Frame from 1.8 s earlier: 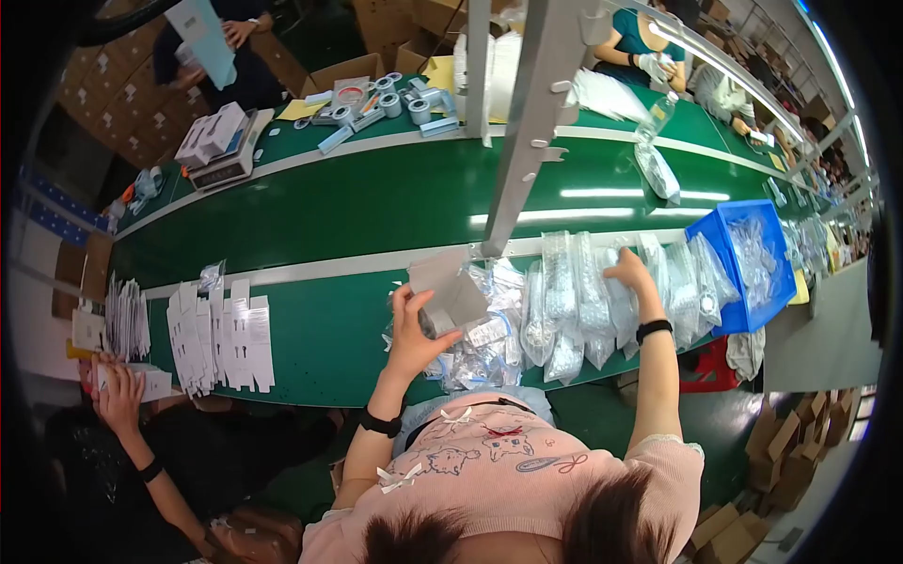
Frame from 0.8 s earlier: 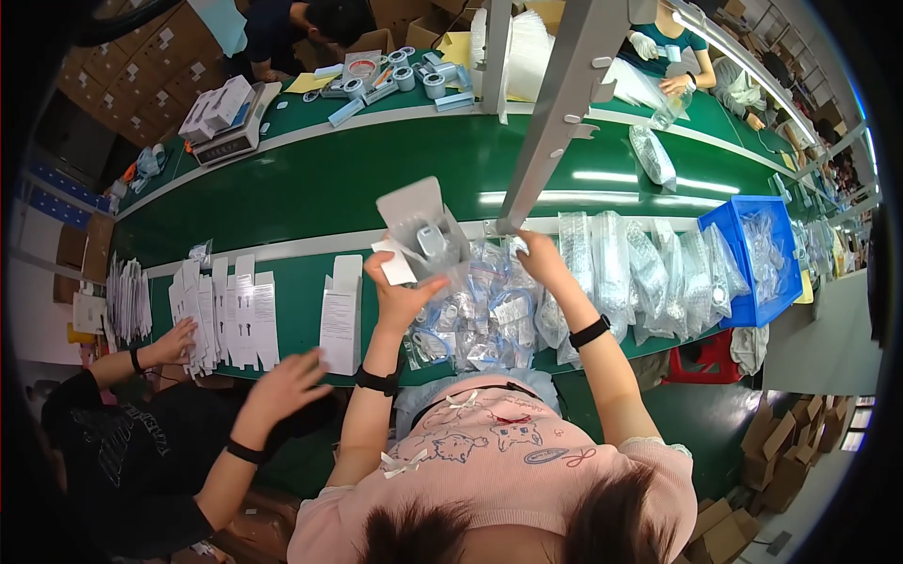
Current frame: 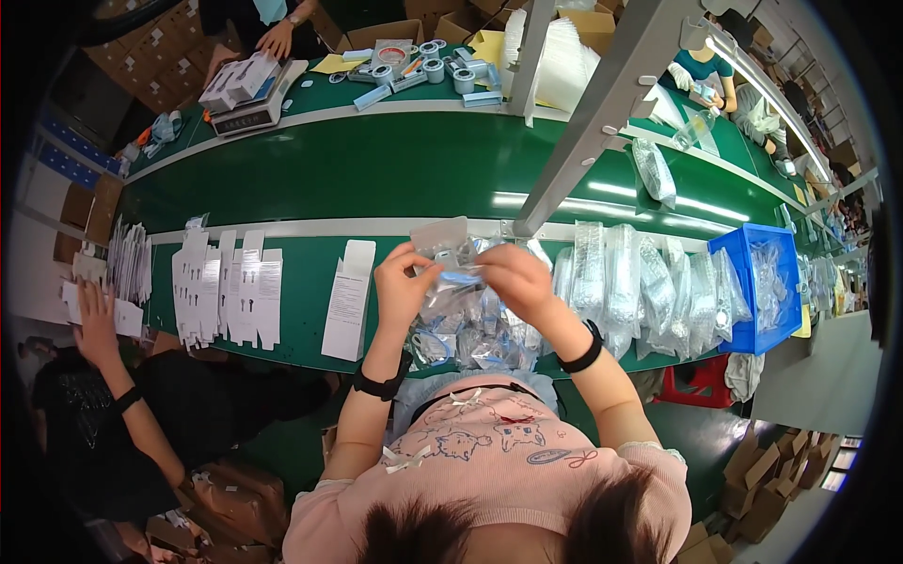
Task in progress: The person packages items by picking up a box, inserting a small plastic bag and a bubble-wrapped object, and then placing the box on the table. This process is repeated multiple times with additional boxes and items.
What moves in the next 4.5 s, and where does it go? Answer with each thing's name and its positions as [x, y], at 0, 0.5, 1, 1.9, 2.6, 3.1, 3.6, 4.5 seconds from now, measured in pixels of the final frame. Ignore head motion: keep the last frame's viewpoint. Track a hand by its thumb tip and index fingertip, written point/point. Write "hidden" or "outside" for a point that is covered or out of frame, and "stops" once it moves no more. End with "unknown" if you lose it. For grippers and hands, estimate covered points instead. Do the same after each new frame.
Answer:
white cardboard box: [447, 265] [436, 257] [442, 125] [389, 138] stops
white cardboard box: [347, 302] [347, 302] [351, 304] [446, 269] [493, 238] [454, 255] [437, 264] [454, 264]
bubble-wrapped item: [653, 171] [653, 171] [653, 171] hidden [592, 215] [451, 261] [439, 271] hidden
small plastic accessory bag: [460, 271] [442, 273] [431, 142] hidden hidden hidden hidden hidden
small plastic accessory bag: hidden hidden hidden hidden hidden hidden [499, 268] [454, 268]
left hand: [438, 269]/[429, 264] [421, 267]/[414, 268] [359, 293]/[336, 264] [449, 303]/[437, 247] [501, 289]/[464, 248] [468, 287]/[419, 265] [437, 283]/[425, 268] [440, 267]/[430, 259]
right hand: [481, 278]/[485, 264] [465, 305]/[482, 228] [427, 170]/[457, 129] [586, 149]/[600, 137] [617, 199]/[637, 189] [513, 271]/[515, 243] [503, 291]/[507, 267] [488, 269]/[469, 268]

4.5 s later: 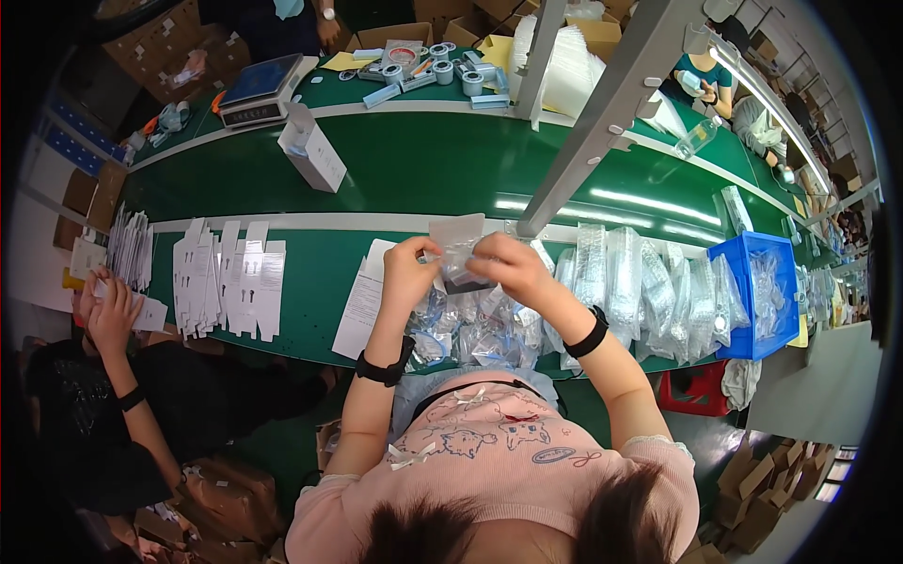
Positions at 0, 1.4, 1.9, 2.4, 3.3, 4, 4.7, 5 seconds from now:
white cardboard box: [460, 257] [467, 108] [467, 108] [467, 108] [467, 108] hidden hidden hidden
white cardboard box: [361, 303] [361, 303] [443, 302] [459, 259] [449, 279] [456, 277] [465, 275] [440, 164]
bubble-wrapped item: hidden [624, 283] [624, 283] [614, 289] [459, 293] [460, 283] hidden hidden
small plastic accessory bag: hidden hidden hidden hidden [531, 245] [552, 242] [465, 287] [441, 174]
left hand: [444, 263]/[434, 255] [382, 311]/[374, 278] [457, 339]/[433, 261] [470, 305]/[449, 257] [460, 318]/[418, 288] [449, 296]/[435, 286] [439, 284]/[430, 267] [363, 296]/[339, 259]
right hand: [493, 264]/[474, 262] [422, 194]/[448, 166] [478, 317]/[463, 268] [611, 262]/[631, 249] [521, 246]/[528, 225] [550, 249]/[559, 237] [465, 318]/[472, 259] [433, 193]/[464, 142]

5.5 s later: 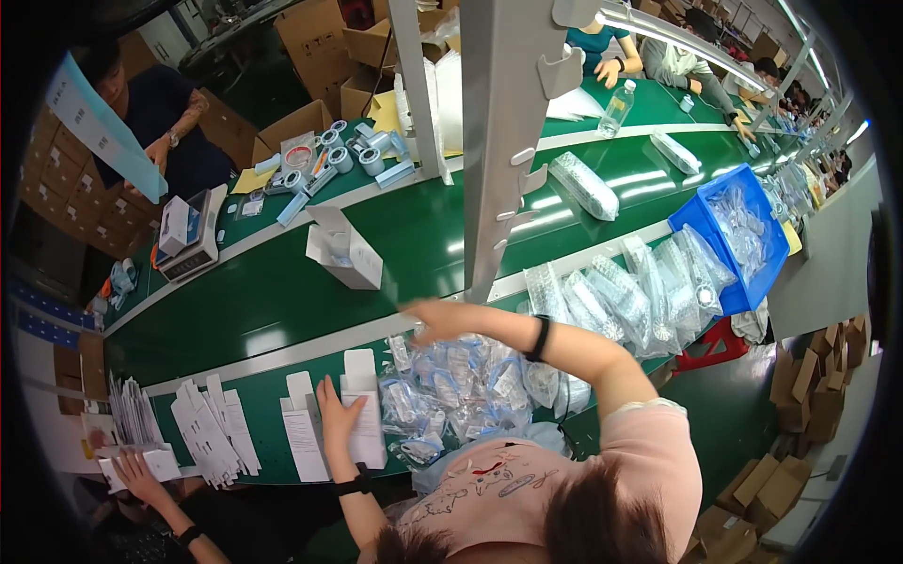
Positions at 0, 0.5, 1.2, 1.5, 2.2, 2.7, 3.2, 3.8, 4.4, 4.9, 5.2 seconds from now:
white cardboard box: [363, 412] [371, 393] [420, 375] [422, 412] [380, 439] [389, 445] [367, 422] [372, 431] [367, 227] stops
white cardboard box: [303, 431] [303, 431] [303, 431] [303, 431] [303, 431] [303, 431] [303, 431] [303, 431] [367, 423] [341, 406] [362, 370]
bubble-wrapped item: [584, 186] [574, 193] [547, 285] [442, 359] [392, 409] hidden hidden hidden hidden hidden hidden
bubble-wrapped item: [676, 154] [676, 154] [676, 154] [676, 154] [676, 154] [676, 154] [676, 154] [676, 154] [676, 154] [676, 154] [585, 175]
small plastic accessory bag: hidden hidden hidden hidden [494, 347] [480, 350] [392, 396] [411, 392] [370, 227] hidden hidden
left hand: [364, 397]/[330, 374] [382, 400]/[339, 364] [450, 377]/[408, 366] [463, 376]/[412, 374] [405, 392]/[371, 381] [410, 386]/[398, 384] [396, 378]/[386, 373] [391, 384]/[382, 380] [373, 416]/[344, 389] [360, 410]/[299, 384] [383, 384]/[315, 359]
right hand: [418, 346]/[408, 306] [571, 184]/[582, 164] [552, 285]/[559, 241] [446, 340]/[472, 297] [505, 363]/[496, 353] [507, 354]/[493, 346] [427, 406]/[413, 406] [439, 400]/[414, 360] [371, 253]/[395, 197] [565, 316]/[550, 296] [599, 192]/[605, 168]

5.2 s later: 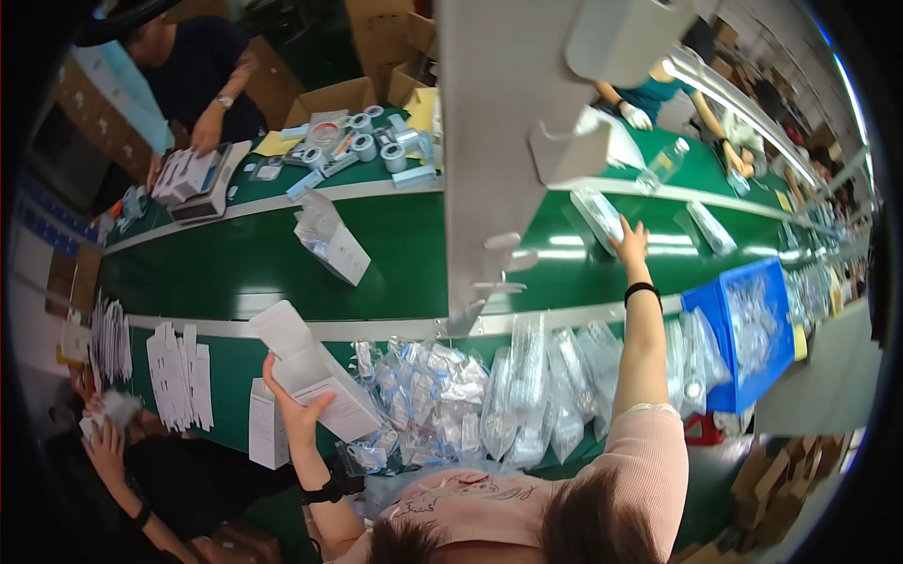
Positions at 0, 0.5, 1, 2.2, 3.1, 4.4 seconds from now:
white cardboard box: [317, 374] [345, 369] [383, 394] [339, 429] [347, 409] [321, 245]
bubble-wrapped item: [600, 220] [563, 261] [488, 373] [320, 474] hidden hidden
small plastic accessory bag: hidden hidden hidden [462, 383] [363, 403] hidden
left hand: [332, 395]/[273, 353] [370, 397]/[318, 359] [415, 407]/[362, 381] [359, 418]/[347, 410] [350, 395]/[340, 393] [330, 423]/[327, 390]
right hand: [611, 239]/[623, 215] [556, 254]/[572, 220] [540, 330]/[568, 290] [466, 386]/[470, 368] [367, 429]/[366, 416] [351, 288]/[374, 250]

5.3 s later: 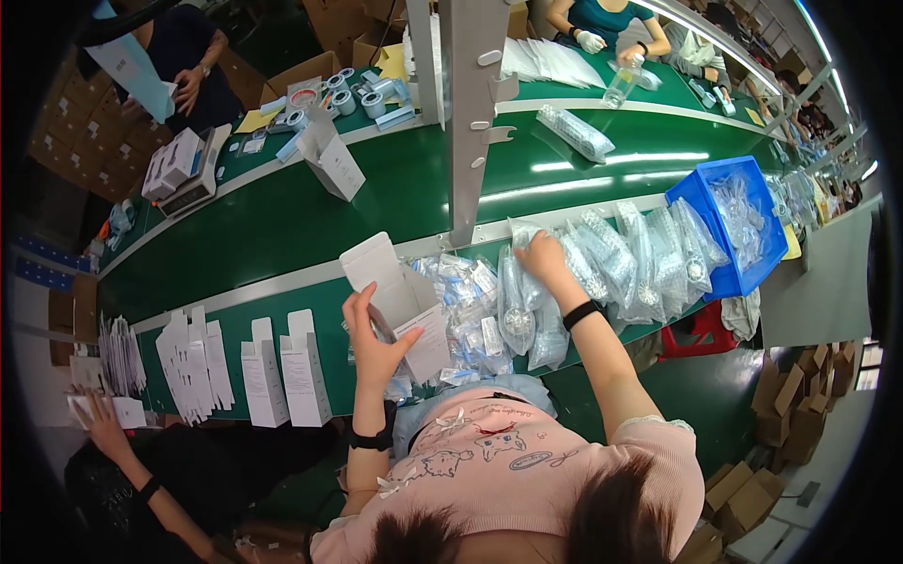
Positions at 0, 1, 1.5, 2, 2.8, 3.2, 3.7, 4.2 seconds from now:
white cardboard box: [401, 307] [409, 321] [425, 324] [400, 333] [386, 343] [396, 336] [392, 334] [391, 355]
bubble-wrapped item: [533, 268] [410, 310] [439, 333] [424, 339] hidden hidden hidden hidden
small plastic accessory bag: hidden hidden [491, 266] [479, 280] [394, 347] [400, 327] [395, 339] [420, 342]
left hand: [417, 331]/[372, 287] [432, 356]/[390, 334] [430, 359]/[409, 327] [415, 348]/[409, 340] [393, 334]/[386, 323] [391, 323]/[385, 317] [391, 327]/[387, 324] [401, 343]/[405, 329]
right hand: [519, 251]/[539, 230] [442, 327]/[424, 310] [492, 276]/[481, 256] [496, 288]/[489, 280] [423, 347]/[409, 346] [440, 321]/[424, 321] [422, 353]/[406, 348] [433, 372]/[412, 327]

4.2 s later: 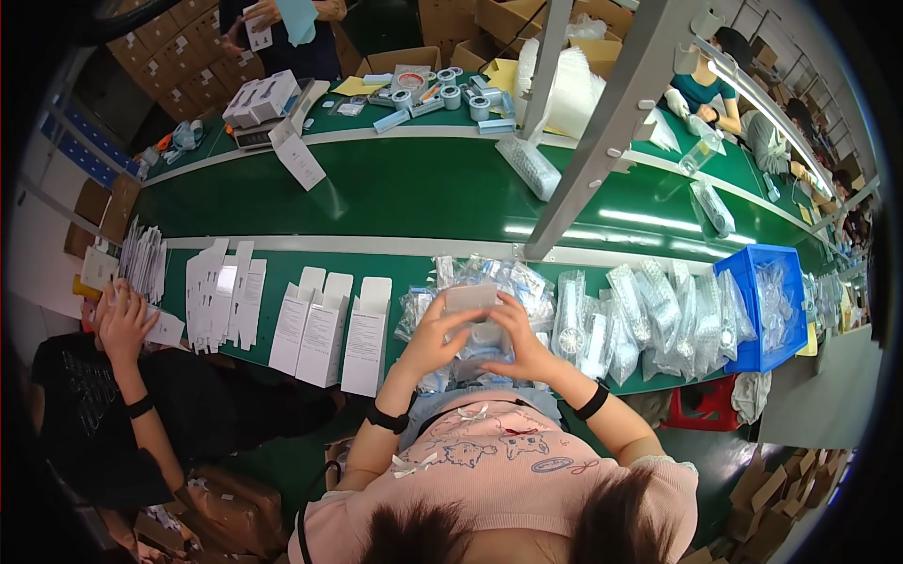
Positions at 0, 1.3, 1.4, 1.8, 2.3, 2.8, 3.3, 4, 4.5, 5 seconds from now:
white cardboard box: [476, 331] [386, 126] stops
white cardboard box: [365, 340] [379, 322] [382, 320] [387, 294] [430, 293] [431, 281] [453, 286] [466, 279] [446, 296] [446, 232]
bubble-wrapped item: [529, 166] [491, 171] [487, 170] [462, 194] [485, 259] [440, 278] [457, 294] hidden hidden hidden
small plastic accessory bag: hidden hidden hidden hidden hidden hidden [513, 272] [530, 257] [446, 287] [451, 227]
left hand: [464, 330]/[472, 318] [401, 331]/[386, 324] [402, 330]/[388, 323] [407, 315]/[392, 308] [450, 329]/[410, 272] [469, 326]/[420, 298] [450, 326]/[422, 290] [465, 301]/[458, 285] [437, 294]/[432, 292] [389, 335]/[381, 305]
right hand: [485, 366]/[484, 317] [455, 173]/[468, 137] [471, 167]/[485, 135] [460, 186]/[475, 148] [495, 242]/[513, 218] [468, 290]/[480, 256] [520, 273]/[519, 259] [532, 266]/[538, 253] [463, 325]/[451, 301] [444, 259]/[466, 206]

